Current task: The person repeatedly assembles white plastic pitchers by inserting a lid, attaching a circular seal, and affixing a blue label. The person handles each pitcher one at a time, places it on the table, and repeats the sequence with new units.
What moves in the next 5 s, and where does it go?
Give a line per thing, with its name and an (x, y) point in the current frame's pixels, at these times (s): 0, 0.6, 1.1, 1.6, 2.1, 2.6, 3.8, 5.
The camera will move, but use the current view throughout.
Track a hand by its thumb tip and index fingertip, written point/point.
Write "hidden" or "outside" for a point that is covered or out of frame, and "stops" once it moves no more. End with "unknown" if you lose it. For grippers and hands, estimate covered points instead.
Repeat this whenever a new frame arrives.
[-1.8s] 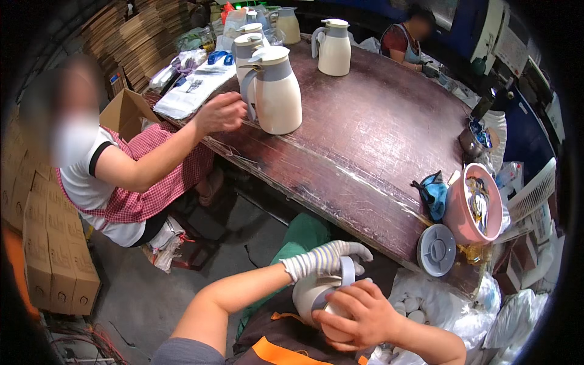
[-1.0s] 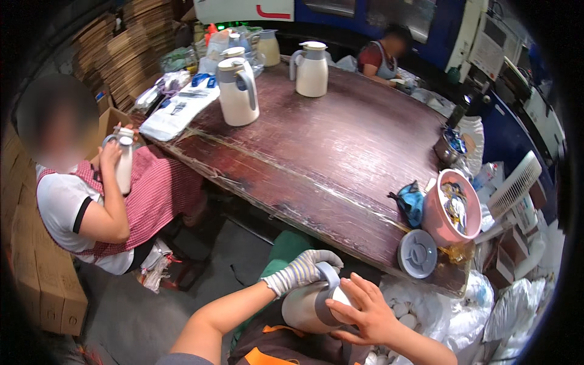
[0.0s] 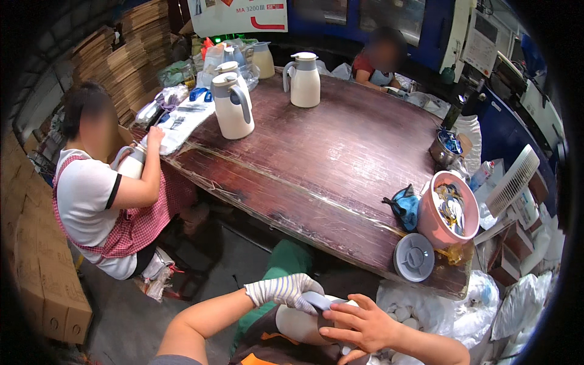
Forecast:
white pitcher with grey handle: (306, 322) (332, 301) (338, 287) (331, 289) (330, 287) (332, 285) (330, 286) (299, 295)
white pitcher lid: (347, 319) (367, 267) (365, 245) (352, 246) (351, 245) (352, 246) (350, 246) (310, 254)
round blue tag with string: hidden hidden (470, 210) (352, 287) (321, 270) (321, 273) (348, 269) (272, 276)
left hand: (314, 315)/(322, 306) (338, 308)/(338, 314) (346, 281)/(346, 289) (324, 284)/(326, 278) (319, 274)/(321, 272) (324, 278)/(326, 273) (336, 288)/(333, 278) (284, 272)/(281, 257)
right hand: (337, 361)/(322, 329) (392, 258)/(407, 227) (473, 215)/(476, 212) (353, 295)/(359, 290) (348, 295)/(346, 295) (341, 296)/(344, 293) (352, 268)/(358, 263) (345, 305)/(342, 303)

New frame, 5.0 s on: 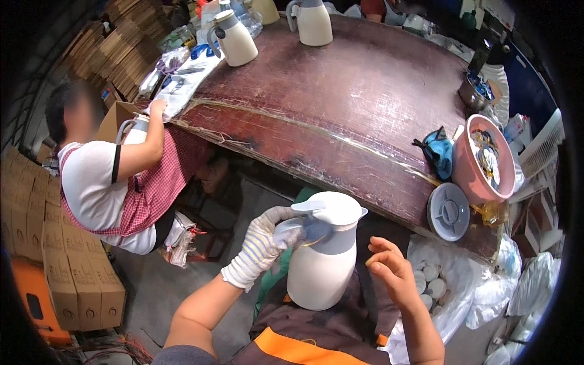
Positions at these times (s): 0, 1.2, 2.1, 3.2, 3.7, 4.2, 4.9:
white pitcher with grey handle: (322, 255) (220, 64) stops
white pitcher with grey handle: hidden (363, 52) (366, 238) (380, 269) (366, 261) (365, 269) (344, 272)
white pitcher lid: (333, 209) (202, 36) stops
white pitcher lid: hidden hidden hidden hidden (418, 294) (402, 255) (389, 264)
left hand: (304, 230)/(301, 211) (310, 139)/(305, 127) (327, 175)/(336, 153) (369, 262)/(367, 250) (358, 257)/(357, 241) (362, 275)/(364, 258) (354, 274)/(365, 252)
right hand: (374, 269)/(371, 266) (368, 150)/(375, 121) (376, 278)/(387, 260) (406, 290)/(423, 275) (409, 296)/(425, 291) (388, 284)/(412, 255) (374, 281)/(385, 242)

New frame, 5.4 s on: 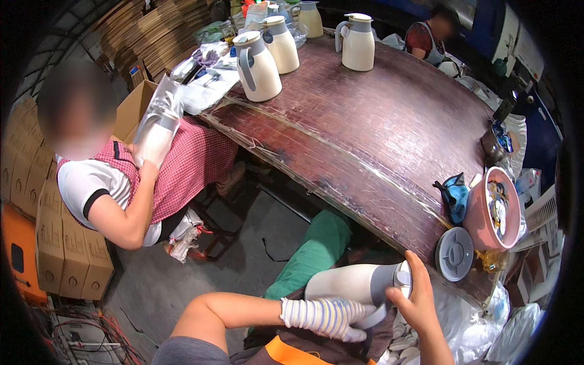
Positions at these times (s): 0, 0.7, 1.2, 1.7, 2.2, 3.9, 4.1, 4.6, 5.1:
white pitcher with grey handle: (354, 286) (360, 293) (369, 291) (369, 289) (355, 298) (393, 261) (392, 261) (380, 264) (391, 262)
white pitcher lid: (403, 279) (399, 293) (403, 286) (403, 283) (400, 299) (412, 227) (410, 227) (405, 233) (415, 231)
round blue tag with string: hidden hidden hidden hidden hidden (512, 221) (517, 209) (368, 271) (388, 259)
left hand: (364, 332)/(376, 310) (349, 300)/(359, 284) (359, 302)/(369, 283) (364, 305)/(366, 285) (343, 285)/(360, 275) (377, 278)/(381, 267) (374, 264)/(380, 267) (365, 267)/(369, 259) (368, 265)/(377, 259)
right hand: (388, 293)/(408, 255) (397, 320)/(395, 274) (384, 306)/(412, 266) (393, 313)/(408, 262) (377, 351)/(376, 303) (513, 220)/(516, 219) (517, 220)/(516, 221) (389, 275)/(382, 274) (387, 276)/(392, 253)

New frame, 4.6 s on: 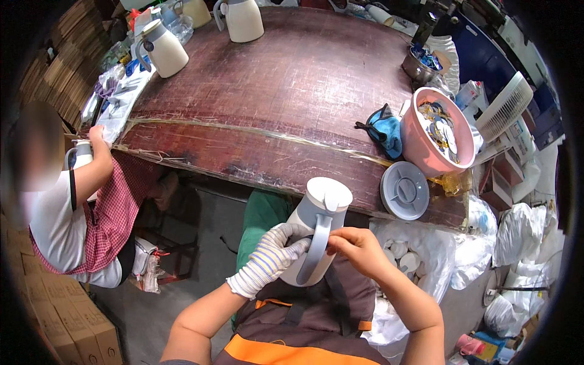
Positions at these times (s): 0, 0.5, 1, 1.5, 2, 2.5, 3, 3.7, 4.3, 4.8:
white pitcher with grey handle: (313, 235) (312, 235) (310, 242) (292, 247) (282, 248) (245, 212) (183, 122) (162, 71) stops
white pitcher lid: (328, 193) (329, 192) (325, 195) (300, 203) (286, 208) (226, 170) (154, 86) (142, 41) stops
round blue tag with string: (310, 242) (319, 228) (361, 210) (315, 266) (306, 272) (247, 239) hidden hidden hidden hidden
left hand: (305, 239)/(307, 229) (300, 241)/(305, 232) (304, 241)/(292, 211) (267, 237)/(262, 217) (265, 241)/(255, 219) (212, 220)/(193, 192) (151, 130)/(134, 125) (198, 125)/(185, 122) (198, 132)/(189, 126) (194, 133)/(195, 132)
right hand: (335, 239)/(328, 240) (325, 246)/(322, 219) (353, 221)/(359, 209) (312, 270)/(312, 269) (304, 277)/(303, 272) (313, 278)/(311, 278) (324, 275)/(321, 276) (336, 266)/(337, 267) (337, 248)/(333, 259) (335, 249)/(332, 260)

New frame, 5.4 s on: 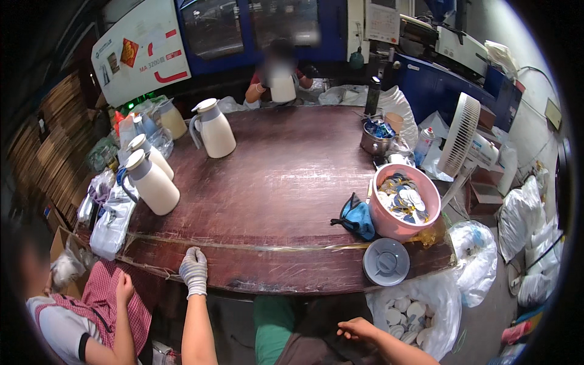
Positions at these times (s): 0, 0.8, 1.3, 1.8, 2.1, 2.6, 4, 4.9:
white pitcher with grey handle: (283, 89) (283, 89) (278, 188) (333, 337) (340, 331) (334, 330) (312, 356) (309, 353)
white pitcher lid: hidden hidden hidden hidden hidden hidden (340, 364) (334, 351)
left hand: (199, 251)/(198, 251) (202, 251)/(202, 251) (202, 249)/(200, 248) (323, 332)/(319, 318) (318, 331)/(313, 321) (324, 330)/(317, 322) (332, 321)/(334, 310) (317, 326)/(318, 319)
right hand: (339, 324)/(338, 334) (261, 188)/(258, 167) (289, 191)/(304, 189) (369, 328)/(374, 316) (402, 316)/(416, 301) (397, 334)/(406, 322) outside outside/(316, 351)

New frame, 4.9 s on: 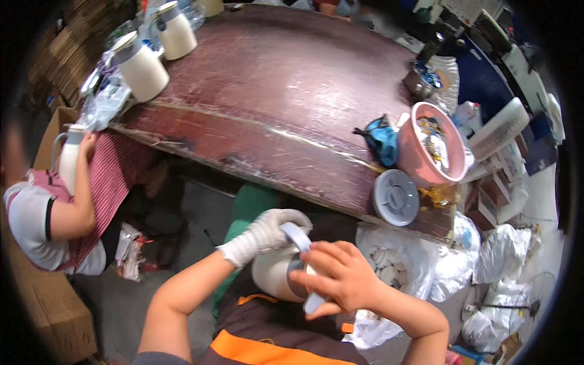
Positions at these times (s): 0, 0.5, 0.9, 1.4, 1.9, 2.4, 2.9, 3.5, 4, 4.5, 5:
white pitcher with grey handle: (285, 272) (308, 233) (307, 222) (309, 224) (301, 220) (304, 229) (304, 229) (307, 231) (298, 227) (278, 253) (269, 254)
white pitcher lid: (318, 278) (323, 207) (319, 193) (321, 194) (311, 187) (318, 188) (320, 190) (319, 190) (325, 193) (312, 208) (292, 210)
round blue tag with string: hidden hidden hidden (449, 143) (457, 145) (419, 190) (300, 240) (294, 225) (316, 247) (309, 262) (291, 275)
left hand: (302, 240)/(305, 232) (312, 277)/(316, 278) (316, 257)/(319, 257) (323, 255)/(327, 258) (327, 246)/(333, 246) (299, 231)/(311, 233) (306, 243)/(304, 231) (287, 228)/(288, 220) (310, 246)/(312, 228) (278, 241)/(270, 216) (266, 238)/(258, 214)
right hand: (308, 310)/(297, 272) (412, 164)/(411, 150) (444, 147)/(446, 150) (451, 144)/(453, 140) (465, 141)/(463, 145) (419, 190)/(417, 187) (316, 249)/(316, 237) (353, 238)/(344, 226) (315, 260)/(325, 250) (309, 273)/(315, 267) (298, 294)/(301, 290)

